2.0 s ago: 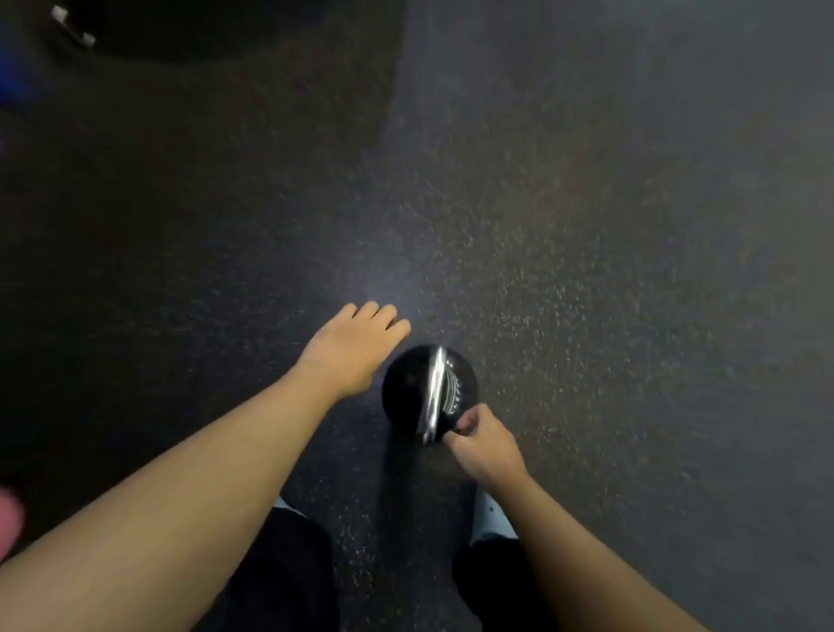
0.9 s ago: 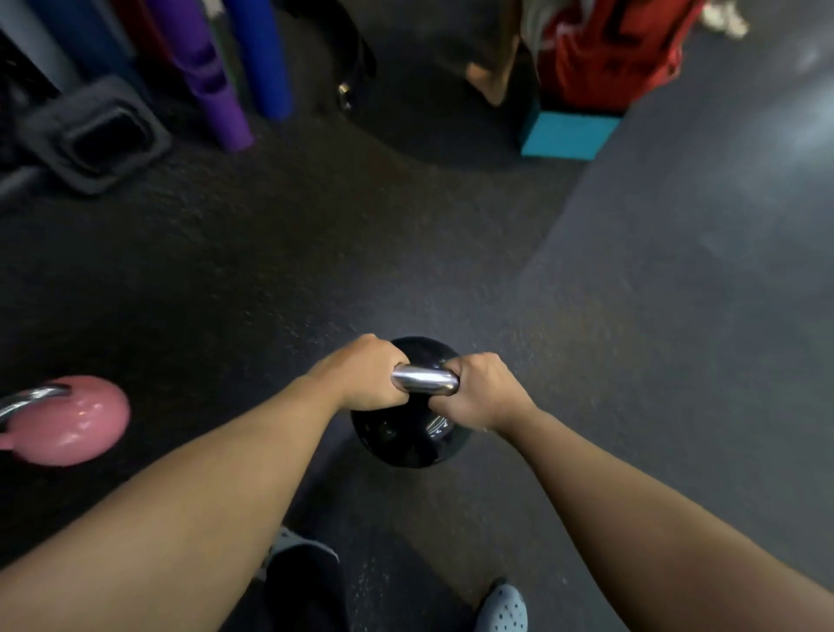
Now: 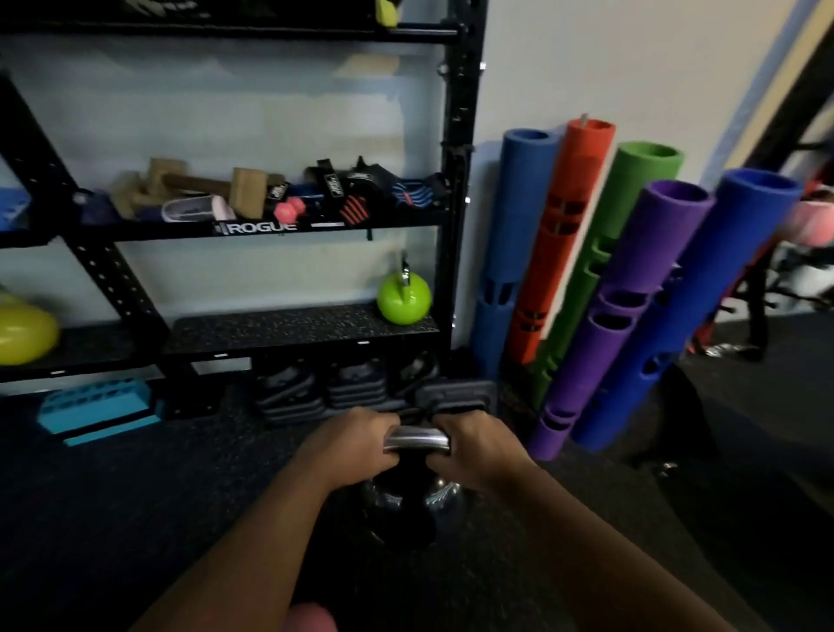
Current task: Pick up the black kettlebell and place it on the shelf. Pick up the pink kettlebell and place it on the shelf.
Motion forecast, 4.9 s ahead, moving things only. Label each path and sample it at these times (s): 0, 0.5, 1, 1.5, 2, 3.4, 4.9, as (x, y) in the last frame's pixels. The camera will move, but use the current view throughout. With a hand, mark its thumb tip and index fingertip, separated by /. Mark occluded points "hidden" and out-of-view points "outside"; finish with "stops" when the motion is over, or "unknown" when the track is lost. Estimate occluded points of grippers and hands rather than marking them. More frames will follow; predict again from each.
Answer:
black kettlebell: (413, 485) (354, 349) (336, 305) (342, 304) (335, 300) hidden (341, 299)
pink kettlebell: (309, 619) hidden hidden hidden hidden outside (248, 333)
left hand: (394, 455)/(392, 448) (336, 316)/(333, 312) (323, 282)/(325, 276) (324, 278)/(326, 270) (317, 288)/(310, 265) outside/(261, 624) (234, 318)/(231, 317)
right hand: (432, 455)/(436, 440) (359, 314)/(352, 303) (343, 284)/(339, 276) (347, 277)/(348, 273) (333, 275)/(332, 259) outside (252, 316)/(252, 315)

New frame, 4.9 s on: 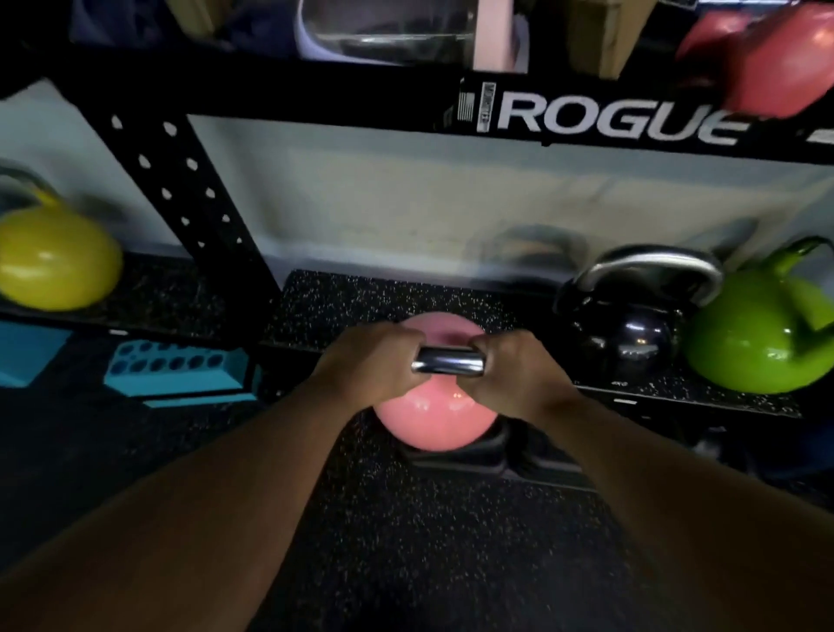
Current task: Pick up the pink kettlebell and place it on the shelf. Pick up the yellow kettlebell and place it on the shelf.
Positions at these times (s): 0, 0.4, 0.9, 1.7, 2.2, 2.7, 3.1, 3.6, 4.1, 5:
pink kettlebell: (438, 384) (406, 304) (409, 288) stops
yellow kettlebell: outside outside outside outside outside outside outside outside outside (109, 281)
left hand: (424, 359)/(415, 351) (385, 271)/(383, 257) (389, 232)/(387, 222) (241, 336)/(244, 306) outside outside outside outside outside (33, 249)/(40, 244)
right hand: (469, 366)/(464, 357) (420, 272)/(422, 263) (418, 233)/(423, 222) (286, 307)/(265, 271) outside outside outside outside outside (68, 248)/(78, 247)

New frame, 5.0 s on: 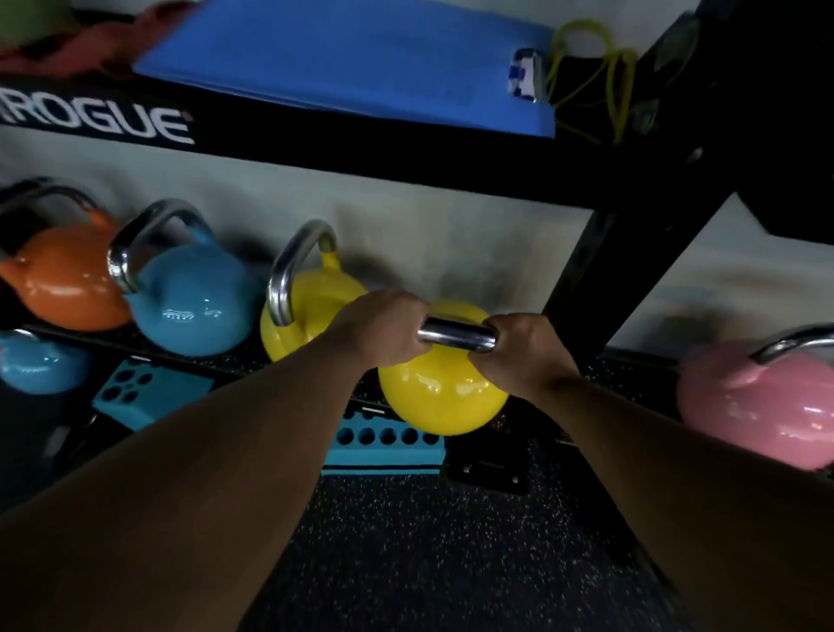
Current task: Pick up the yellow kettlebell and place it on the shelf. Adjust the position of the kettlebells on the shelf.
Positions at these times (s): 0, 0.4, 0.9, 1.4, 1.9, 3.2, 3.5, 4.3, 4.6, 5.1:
yellow kettlebell: (444, 370) (447, 354) stops
left hand: (426, 342)/(420, 334) (432, 299)/(425, 289) (436, 292)/(430, 272) (432, 378)/(406, 352) (802, 469)/(787, 435) outside outside outside outside outside
right hand: (478, 348)/(477, 344) (482, 302)/(480, 300) (482, 296)/(478, 290) (527, 362)/(528, 309) outside outside outside outside stops

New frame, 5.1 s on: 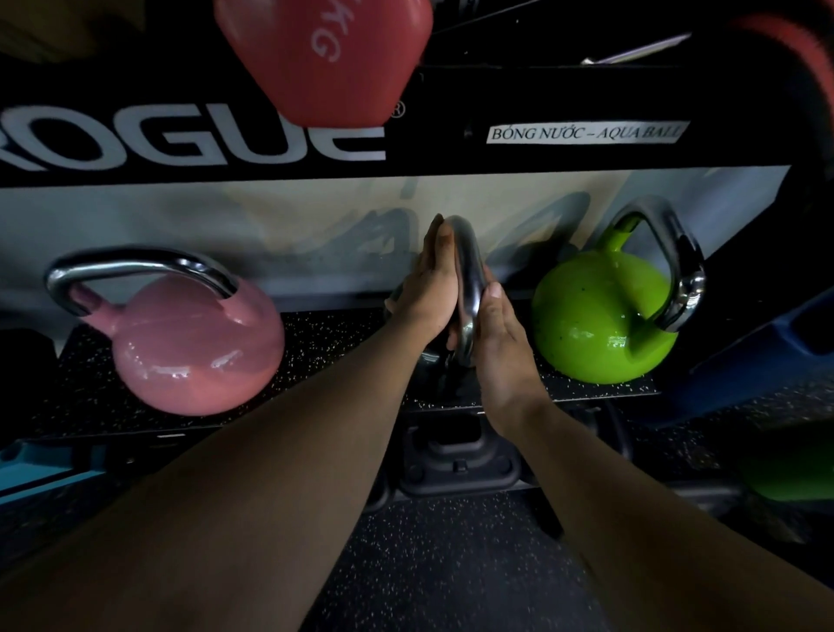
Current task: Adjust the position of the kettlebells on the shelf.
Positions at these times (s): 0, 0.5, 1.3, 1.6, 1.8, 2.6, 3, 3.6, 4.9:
black kettlebell: (446, 334) (447, 335) (451, 334) (460, 322) stops
pink kettlebell: (193, 339) (193, 339) (193, 339) (193, 339) (193, 339) (182, 346) (173, 344) (177, 342) (193, 335)
left hand: (447, 220)/(444, 211) (447, 221)/(448, 215) (433, 257)/(425, 234) (274, 280)/(282, 277) (167, 282)/(176, 281) (50, 249)/(50, 245) (57, 232)/(83, 218) (74, 226)/(116, 218) outside
right hand: (490, 288)/(469, 264) (492, 285)/(470, 260) (481, 286)/(469, 264) (361, 284)/(350, 242) (228, 284)/(232, 254) (97, 255)/(106, 276) (92, 268)/(86, 262) (65, 279)/(95, 254) outside

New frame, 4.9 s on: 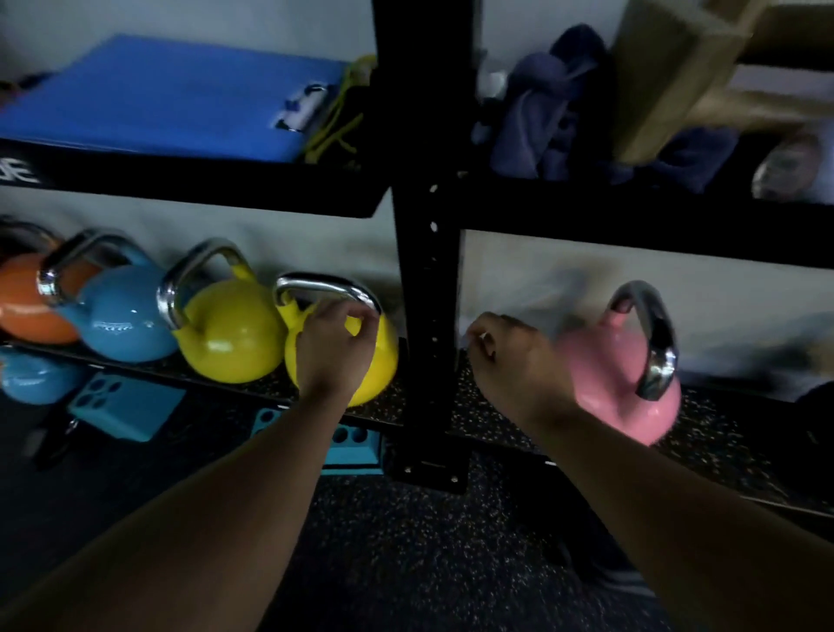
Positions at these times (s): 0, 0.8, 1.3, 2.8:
left hand: (363, 309)/(364, 310) (312, 269)/(295, 258) (317, 256)/(318, 242) (321, 252)/(327, 257)
right hand: (461, 340)/(459, 338) (319, 279)/(335, 296) (327, 283)/(320, 291) (309, 279)/(324, 270)

